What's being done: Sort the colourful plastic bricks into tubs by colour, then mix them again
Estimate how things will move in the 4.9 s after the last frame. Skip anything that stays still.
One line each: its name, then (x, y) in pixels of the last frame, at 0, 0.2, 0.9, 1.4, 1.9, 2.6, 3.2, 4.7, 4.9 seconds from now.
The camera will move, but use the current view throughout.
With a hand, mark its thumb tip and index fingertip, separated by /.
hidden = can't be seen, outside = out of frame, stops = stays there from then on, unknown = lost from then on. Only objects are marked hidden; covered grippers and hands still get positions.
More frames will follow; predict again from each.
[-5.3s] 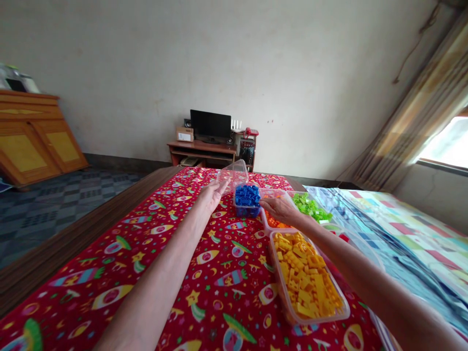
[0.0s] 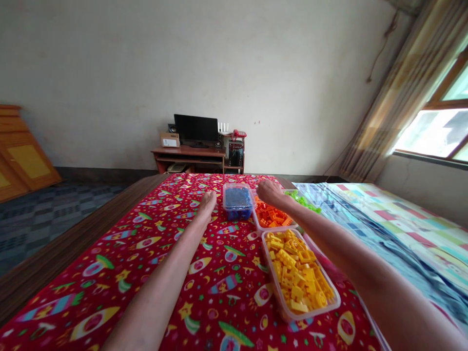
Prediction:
pink-rimmed rectangular lid: hidden outside outside outside (401, 317) (327, 250) (338, 248) (290, 276) (291, 276)
left hand: (216, 190)/(217, 195) (208, 180)/(210, 173) (287, 225)/(294, 222) (287, 252)/(291, 246) (319, 280)/(313, 262) (280, 242)/(293, 230) (271, 250)/(263, 255) (268, 254)/(262, 264) (267, 253)/(261, 267)
right hand: (261, 189)/(261, 192) (299, 192)/(299, 199) (458, 321)/(454, 311) (463, 318)/outside unknown

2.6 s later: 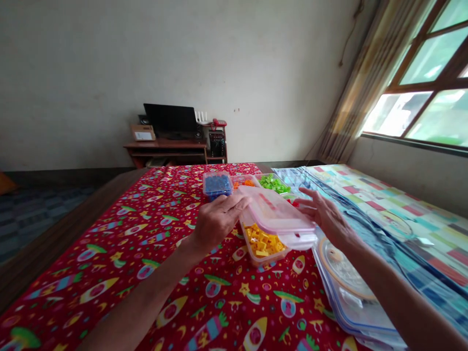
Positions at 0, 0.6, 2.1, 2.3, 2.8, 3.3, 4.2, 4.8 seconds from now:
pink-rimmed rectangular lid: (274, 211) (289, 211) (256, 236) stops
round orange-rimmed lid: (350, 270) (350, 270) (350, 270) (350, 270) (350, 270) (350, 265) (369, 196) (304, 198)
left hand: (240, 209)/(250, 200) (242, 221)/(238, 226) (239, 223)/(236, 233) (238, 223)/(235, 235) (237, 225)/(239, 234) (224, 217)/(222, 216) (264, 188)/(266, 198) (277, 186)/(276, 190)
right hand: (310, 195)/(295, 194) (307, 207)/(304, 198) (275, 225)/(268, 230) (274, 224)/(267, 229) (284, 227)/(289, 242) (355, 246)/(358, 249) (380, 216)/(375, 215) (306, 221)/(301, 220)

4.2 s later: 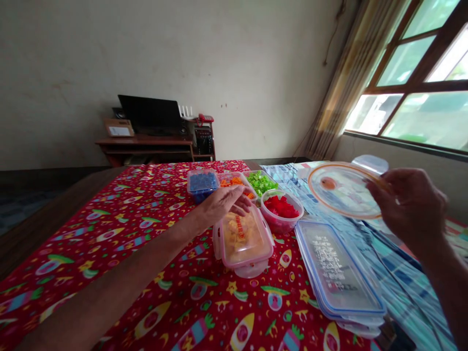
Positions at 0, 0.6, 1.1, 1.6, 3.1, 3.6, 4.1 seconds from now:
round orange-rimmed lid: (348, 190) (288, 194) (284, 201) stops
blue-rimmed rectangular lid with lettering: (334, 265) (334, 265) (334, 265) (334, 265) (335, 266) (369, 267) (345, 139)
left hand: (248, 185)/(251, 195) (264, 183)/(262, 187) (262, 195)/(257, 198) (270, 197)/(272, 188) (239, 189)/(246, 182) (232, 197)/(240, 198) (242, 164)/(262, 181)
right hand: (358, 208)/(354, 208) (292, 217)/(286, 216) (290, 218)/(284, 215) (295, 207)/(288, 196) (344, 240)/(348, 240) (380, 230)/(378, 232) (357, 131)/(360, 127)

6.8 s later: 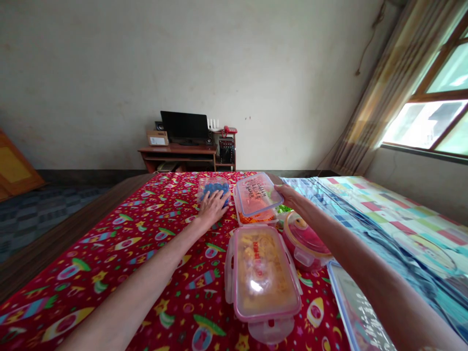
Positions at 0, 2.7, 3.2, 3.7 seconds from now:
blue-rimmed rectangular lid with lettering: (257, 193) (251, 199) stops
left hand: (226, 206)/(230, 194) (244, 211)/(242, 220) (244, 218)/(237, 228) (243, 214)/(239, 209)
right hand: (269, 186)/(272, 187) (268, 203)/(269, 201) (271, 205)/(267, 201) (269, 205)/(264, 202)

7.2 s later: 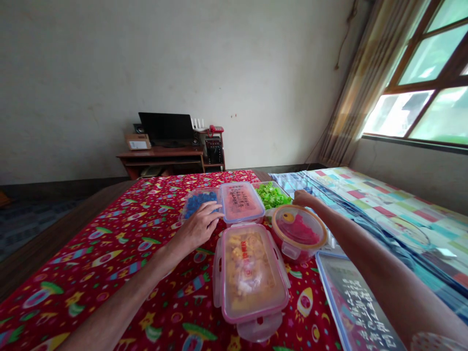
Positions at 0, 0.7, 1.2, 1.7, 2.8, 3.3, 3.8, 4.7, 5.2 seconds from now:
blue-rimmed rectangular lid with lettering: (359, 306) (359, 306) (359, 306) (359, 306) (359, 306) (372, 266) (392, 201) (267, 172) (277, 178)
left hand: (217, 218)/(225, 219) (226, 219)/(239, 214) (225, 219)/(237, 215) (225, 220)/(234, 216) (211, 220)/(222, 215) (221, 229)/(238, 223) (271, 231)/(274, 218) (253, 180)/(254, 183) (271, 179)/(264, 179)
right hand: (294, 204)/(292, 203) (295, 204)/(293, 202) (299, 204)/(297, 203) (297, 202)/(296, 203) (354, 239)/(370, 248) unknown

